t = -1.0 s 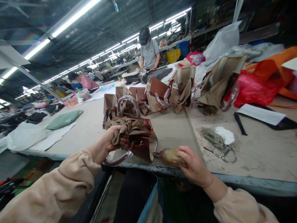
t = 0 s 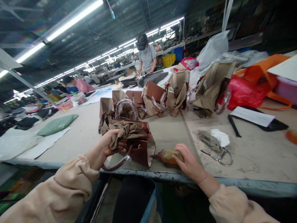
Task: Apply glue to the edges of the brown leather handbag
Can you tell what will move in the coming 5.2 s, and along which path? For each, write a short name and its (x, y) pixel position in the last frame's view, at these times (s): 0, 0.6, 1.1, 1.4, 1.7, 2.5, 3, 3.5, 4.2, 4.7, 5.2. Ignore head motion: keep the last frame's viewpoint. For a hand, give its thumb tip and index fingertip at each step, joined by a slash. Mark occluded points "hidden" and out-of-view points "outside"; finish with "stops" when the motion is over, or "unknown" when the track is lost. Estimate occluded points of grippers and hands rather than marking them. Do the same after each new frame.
brown leather handbag: (135, 145) (137, 143) (138, 141) (138, 141) (138, 141) (136, 146) (134, 152) (135, 155) (139, 154) (139, 153) (135, 148)
glue bottle with red nozzle: (169, 156) (170, 152) (172, 148) (171, 149) (170, 148) (172, 142) (153, 134) (154, 134) (155, 132) (167, 130) (202, 126)
left hand: (124, 133)/(121, 135) (127, 130)/(124, 132) (131, 126)/(129, 128) unknown
right hand: (174, 155)/(174, 152) (174, 153)/(174, 150) (175, 152)/(174, 148) (175, 151)/(174, 146) (175, 151)/(174, 146) (170, 141)/(164, 134) (152, 132)/(148, 133) unknown

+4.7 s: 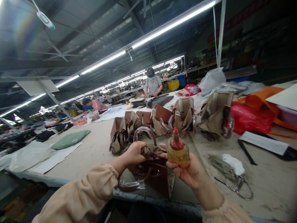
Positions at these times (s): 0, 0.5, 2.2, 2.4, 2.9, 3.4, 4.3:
brown leather handbag: (152, 172) (147, 168) (146, 169) (144, 176) (148, 178) (151, 174) (154, 170)
glue bottle with red nozzle: (178, 151) (210, 149) hidden (206, 159) (201, 173) (197, 166) (215, 165)
left hand: (154, 160)/(149, 155) (142, 154)/(141, 149) (136, 151)/(139, 148) (136, 148)/(136, 145) (144, 146)/(143, 146) (151, 142)/(148, 142) (160, 145)/(159, 147)
right hand: (175, 149)/(166, 147) (210, 144)/(199, 142) unknown

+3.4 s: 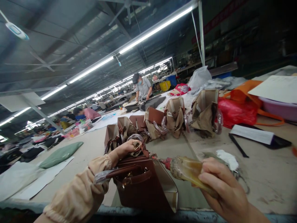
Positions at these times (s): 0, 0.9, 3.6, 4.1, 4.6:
brown leather handbag: (145, 185) (149, 179) (156, 178) (154, 179) (154, 181)
glue bottle with red nozzle: (189, 172) (209, 165) (201, 174) (201, 173) (200, 177)
left hand: (142, 150)/(140, 149) (154, 150)/(153, 152) (160, 150)/(158, 152) stops
right hand: (203, 182)/(198, 182) (219, 173)/(221, 171) (214, 181)/(209, 185) (214, 178)/(211, 185) (216, 182)/(212, 188)

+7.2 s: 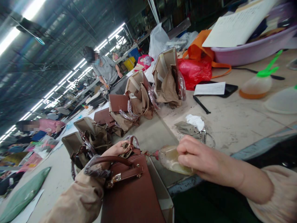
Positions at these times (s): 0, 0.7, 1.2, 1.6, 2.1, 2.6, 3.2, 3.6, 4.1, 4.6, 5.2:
glue bottle with red nozzle: (174, 159) (175, 161) (177, 159) (173, 162) (175, 166) (177, 157) (180, 157) (180, 166) (182, 173) (181, 166) (182, 172)
right hand: (188, 159)/(187, 169) (189, 160)/(186, 171) (193, 159)/(187, 167) (184, 163)/(183, 173) (191, 165)/(188, 175) (192, 159)/(187, 166) (199, 159)/(188, 163) (201, 166)/(189, 172) (201, 170)/(195, 180) (199, 165)/(193, 175) (202, 169)/(193, 178)

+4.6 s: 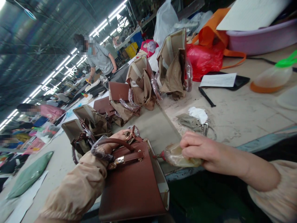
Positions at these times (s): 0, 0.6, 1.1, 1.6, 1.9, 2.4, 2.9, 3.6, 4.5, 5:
brown leather handbag: (133, 177) (132, 177) (132, 178) (133, 177) (132, 177) (131, 178) (126, 167) (123, 164) (123, 169) (124, 168)
glue bottle with red nozzle: (181, 155) (181, 161) (183, 171) (182, 166) (185, 172) (187, 172) (184, 156) (176, 157) (177, 163) (179, 164)
left hand: (135, 138)/(133, 137) (135, 139)/(134, 138) (135, 138)/(135, 139) (134, 137)/(133, 138) (133, 138)/(132, 137) (133, 140)/(132, 137) (121, 136)/(123, 132) (118, 136)/(118, 132) (119, 139)/(122, 134) (118, 139)/(121, 134)
right hand: (199, 155)/(192, 164) (201, 159)/(192, 167) (200, 164)/(193, 173) (202, 165)/(194, 173) (206, 168)/(198, 179) (206, 169)/(201, 181) (200, 159)/(195, 164) (193, 157)/(184, 165) (196, 161)/(186, 166) (197, 163)/(187, 170)

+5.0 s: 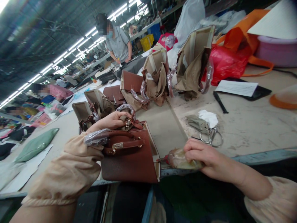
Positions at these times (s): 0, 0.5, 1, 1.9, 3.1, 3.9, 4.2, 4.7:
brown leather handbag: (130, 153) (130, 152) (129, 152) (124, 146) (129, 146) (133, 145) stops
glue bottle with red nozzle: (183, 160) (182, 158) (182, 156) (191, 140) hidden (186, 175) (189, 172) (189, 177)
right hand: (200, 162)/(190, 166) (194, 159)/(191, 168) (197, 159)/(189, 164) (193, 140)/(194, 133) unknown

